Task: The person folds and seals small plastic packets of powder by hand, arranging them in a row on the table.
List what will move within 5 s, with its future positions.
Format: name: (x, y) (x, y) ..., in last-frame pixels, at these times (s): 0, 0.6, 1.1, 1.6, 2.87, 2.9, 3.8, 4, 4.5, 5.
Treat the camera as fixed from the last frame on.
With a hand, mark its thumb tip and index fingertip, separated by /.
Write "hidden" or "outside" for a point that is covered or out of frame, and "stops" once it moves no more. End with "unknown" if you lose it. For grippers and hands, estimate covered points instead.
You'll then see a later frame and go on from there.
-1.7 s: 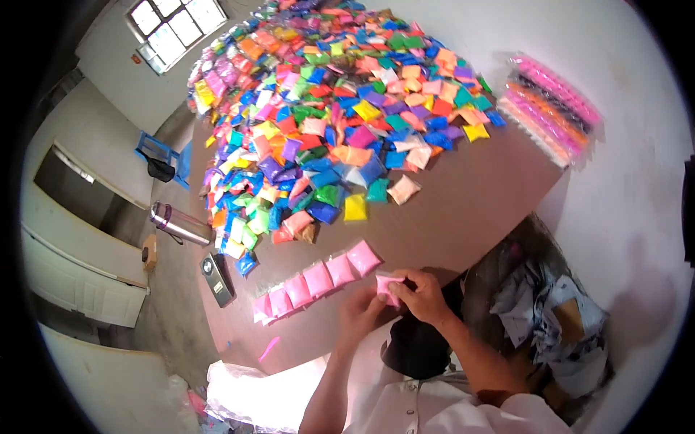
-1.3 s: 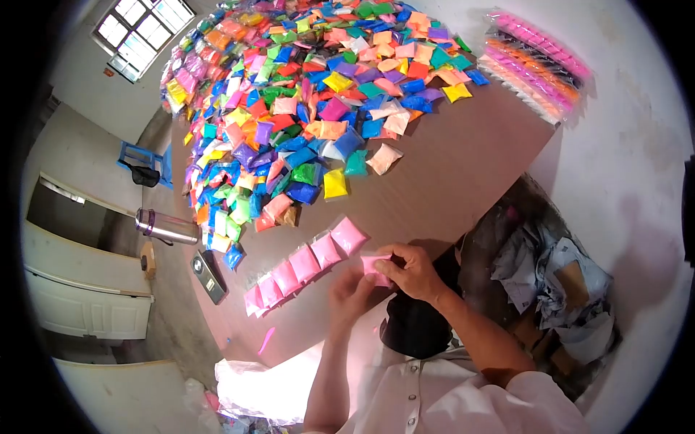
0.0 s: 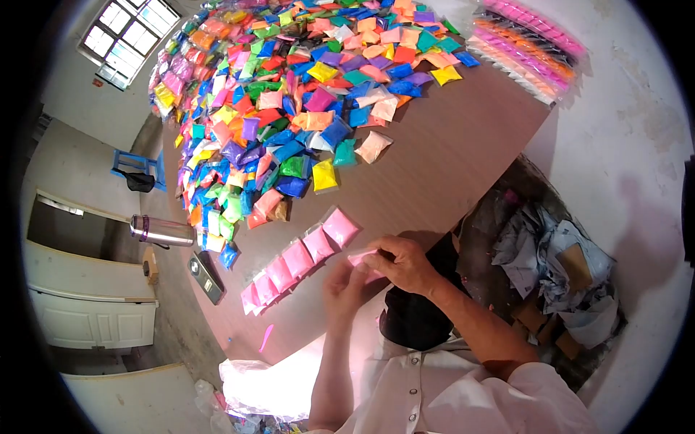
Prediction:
small pink packet: (366, 265) (363, 262) (365, 257) (367, 254) (375, 285) (377, 289) (398, 349) (392, 361) (386, 355) (379, 343)
left hand: (363, 262)/(367, 256) (361, 261)/(366, 258) (361, 261)/(368, 259) (370, 265)/(368, 255) (369, 282)/(369, 289) (368, 284)/(367, 293) (375, 340)/(380, 338) (368, 352)/(374, 354) (369, 347)/(372, 346) (367, 338)/(371, 342)
right hand: (370, 257)/(366, 250) (370, 258)/(366, 247) (371, 258)/(365, 244) (373, 257)/(367, 246) (384, 280)/(379, 274) (386, 281)/(380, 277) (393, 341)/(393, 339) (389, 354)/(389, 354) (381, 348)/(382, 347) (376, 337)/(375, 332)

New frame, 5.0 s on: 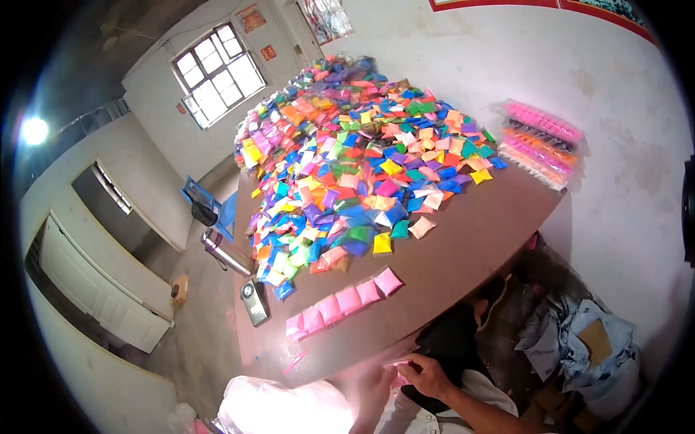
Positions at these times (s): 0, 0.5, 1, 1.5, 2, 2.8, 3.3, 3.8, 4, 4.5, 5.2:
small pink packet: (401, 374) (409, 370) (410, 364) (412, 363) (410, 363) (413, 366) (411, 370) (408, 374) (405, 375) (402, 371) (402, 363)
left hand: (391, 368)/(393, 375) (404, 363)/(399, 375) (402, 363)/(406, 371) (409, 363)/(413, 368) (407, 368)/(412, 369) (411, 366)/(414, 368) (401, 362)/(405, 366) (398, 363)/(400, 366) stops
right hand: (400, 367)/(399, 364) (415, 359)/(413, 360) (416, 357)/(413, 357) (418, 355)/(415, 356) (417, 355)/(413, 356) (417, 355)/(414, 353) (414, 361)/(413, 361) (410, 363)/(408, 363) (406, 365)/(405, 362) (406, 367)/(404, 364) (409, 364)/(410, 364)

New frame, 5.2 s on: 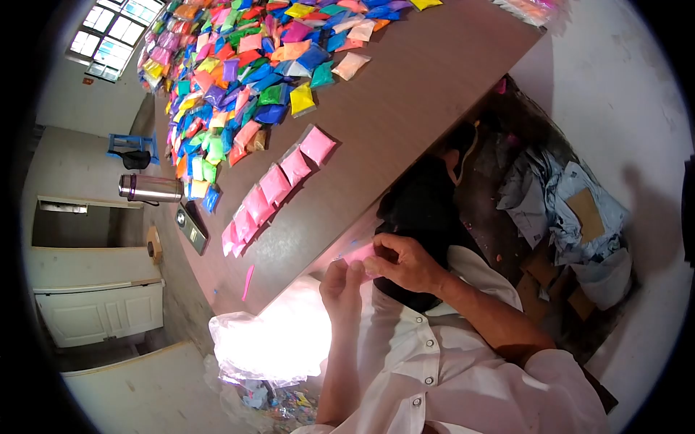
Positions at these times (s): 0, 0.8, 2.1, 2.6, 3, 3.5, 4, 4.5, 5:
small pink packet: (362, 259) (368, 260) (361, 261) (365, 268) (370, 259) (368, 261) (376, 266) (383, 267) (374, 261)
left hand: (355, 263)/(360, 264) (368, 266)/(371, 267) (346, 265)/(349, 267) (354, 264)/(359, 266) (358, 261)/(362, 264) (356, 260)/(360, 262) (362, 258)/(365, 255) (369, 258)/(373, 262) (371, 260)/(369, 267)
right hand: (370, 262)/(373, 259) (372, 256)/(377, 258) (367, 267)/(365, 255) (370, 272)/(366, 262) (376, 265)/(371, 253) (372, 265)/(369, 256) (373, 262)/(372, 259) (378, 251)/(374, 252) (378, 249)/(378, 247)

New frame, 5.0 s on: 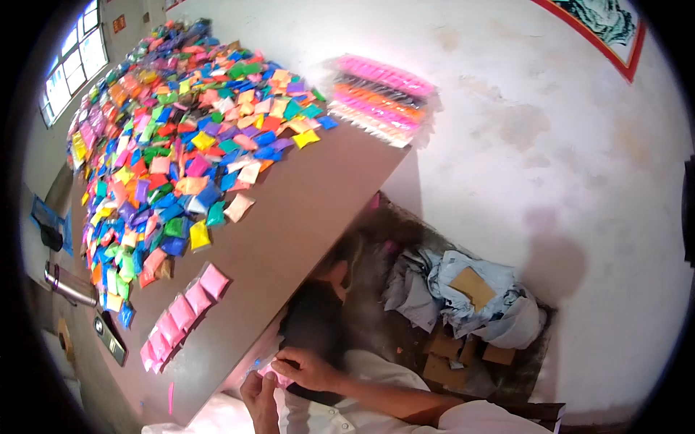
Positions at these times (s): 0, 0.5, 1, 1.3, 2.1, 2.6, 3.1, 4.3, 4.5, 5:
small pink packet: (276, 374) (275, 374) (275, 370) (276, 368) (273, 371) (274, 371) (278, 377) (280, 380) (275, 374) (258, 327)
left hand: (273, 374)/(272, 379) (272, 374)/(277, 376) (275, 375)/(280, 376) (277, 374)/(281, 375) (286, 377)/(280, 372) (276, 378)/(276, 377) (275, 380)/(276, 376) (264, 373)/(267, 374) (269, 371)/(271, 375) (249, 330)/(250, 324)
right hand: (276, 364)/(276, 363) (277, 368)/(277, 366) (278, 367)/(279, 365) (279, 367)/(279, 365) (279, 368)/(279, 367) (280, 370)/(278, 367) (279, 374)/(278, 370) (278, 375)/(276, 370) (275, 369)/(272, 363) (262, 320)/(259, 315)

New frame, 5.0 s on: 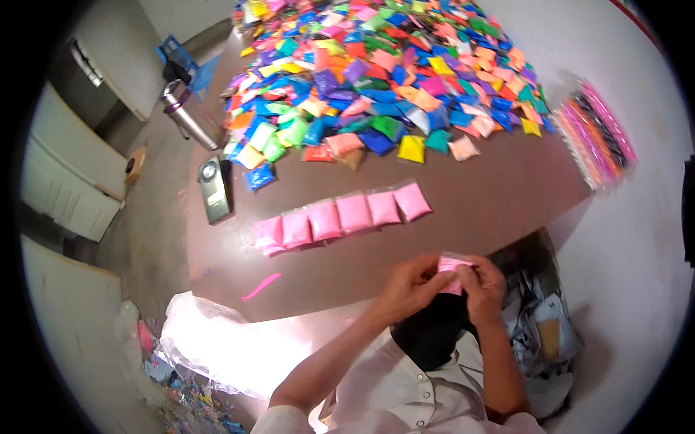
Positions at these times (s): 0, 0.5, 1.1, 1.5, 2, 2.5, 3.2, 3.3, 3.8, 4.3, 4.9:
small pink packet: (453, 273) (467, 239) (462, 232) (467, 230) (467, 231) (463, 231) (459, 241) (459, 241) (464, 233) stops
left hand: (448, 273)/(446, 266) (465, 242)/(466, 231) (465, 237)/(454, 231) (465, 243)/(459, 232) (465, 241)/(459, 232) (463, 237)/(458, 232) (458, 227)/(452, 230) (457, 227)/(453, 230) (458, 233)/(453, 231) (457, 236)/(454, 231) (462, 239)/(460, 231)
right hand: (459, 269)/(456, 262) (477, 233)/(472, 229) (472, 231)/(471, 225) (476, 228)/(473, 221) (476, 230)/(472, 223) (476, 232)/(470, 224) (469, 234)/(465, 230) (469, 233)/(464, 228) (475, 235)/(472, 228) (475, 235)/(474, 225) (476, 232)/(475, 222)

